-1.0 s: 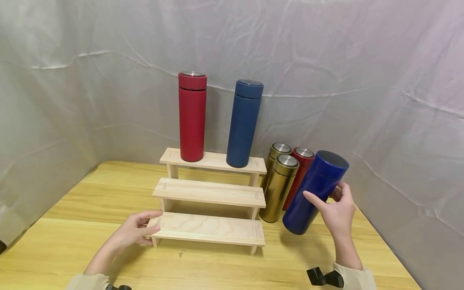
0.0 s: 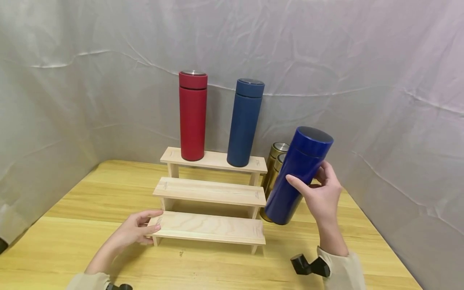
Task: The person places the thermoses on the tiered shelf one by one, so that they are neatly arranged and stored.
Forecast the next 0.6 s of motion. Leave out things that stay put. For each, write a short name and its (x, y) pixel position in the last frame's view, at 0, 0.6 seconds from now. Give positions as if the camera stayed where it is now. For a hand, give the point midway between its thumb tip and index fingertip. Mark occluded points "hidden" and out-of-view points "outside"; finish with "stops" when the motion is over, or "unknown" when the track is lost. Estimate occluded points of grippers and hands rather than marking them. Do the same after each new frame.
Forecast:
glossy royal blue thermos: (297, 175) (262, 166)
right hand: (300, 167) (265, 157)

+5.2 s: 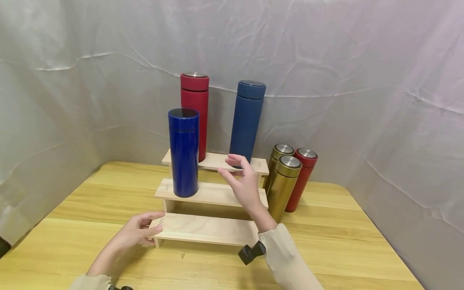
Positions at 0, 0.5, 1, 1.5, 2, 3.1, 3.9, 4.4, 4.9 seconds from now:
right hand: (224, 162) (245, 172) (268, 177) (284, 179) (293, 178) (289, 182) (284, 187) (283, 186) (288, 181)

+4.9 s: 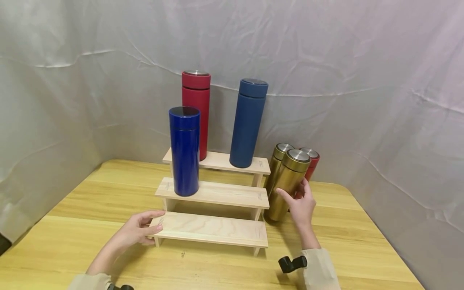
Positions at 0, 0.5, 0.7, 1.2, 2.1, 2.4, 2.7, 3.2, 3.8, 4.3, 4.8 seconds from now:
gold thermos: (287, 185) (295, 179) (298, 176) (305, 168) (287, 162) (279, 162) (269, 161) (253, 160) (245, 160) stops
right hand: (289, 181) (297, 176) (299, 173) (306, 165) (289, 160) (281, 159) (271, 159) (255, 156) (247, 156) (248, 155) (256, 157)

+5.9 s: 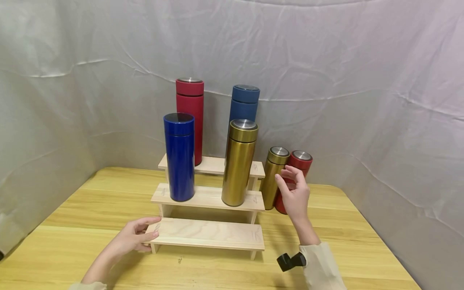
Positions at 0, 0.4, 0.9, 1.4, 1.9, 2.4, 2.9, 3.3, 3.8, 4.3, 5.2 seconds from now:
right hand: (282, 171) (292, 175) (302, 175) (304, 170) (301, 167) (301, 169) (300, 170) (301, 172) (302, 172) (303, 169) (309, 172)

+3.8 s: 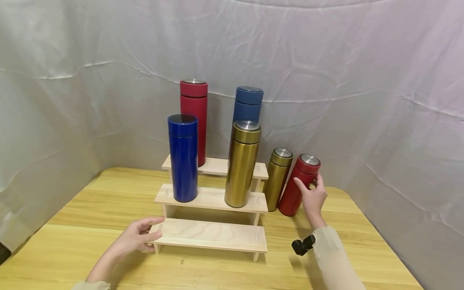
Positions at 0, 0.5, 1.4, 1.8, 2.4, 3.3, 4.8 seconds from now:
glossy red thermos: (299, 185) (300, 184) (304, 188) (306, 191) (300, 197) (272, 197) (201, 197)
right hand: (305, 174) (307, 170) (313, 173) (316, 176) (310, 181) (282, 184) (207, 182)

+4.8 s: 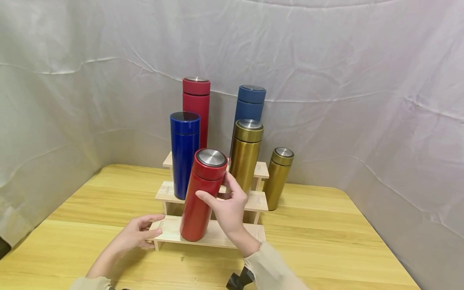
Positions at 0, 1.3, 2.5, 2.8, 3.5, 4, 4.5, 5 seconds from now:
glossy red thermos: (202, 195) (177, 195) stops
right hand: (209, 180) (182, 181) (186, 180) (195, 181) (208, 191) (218, 196) (235, 199) (249, 202)

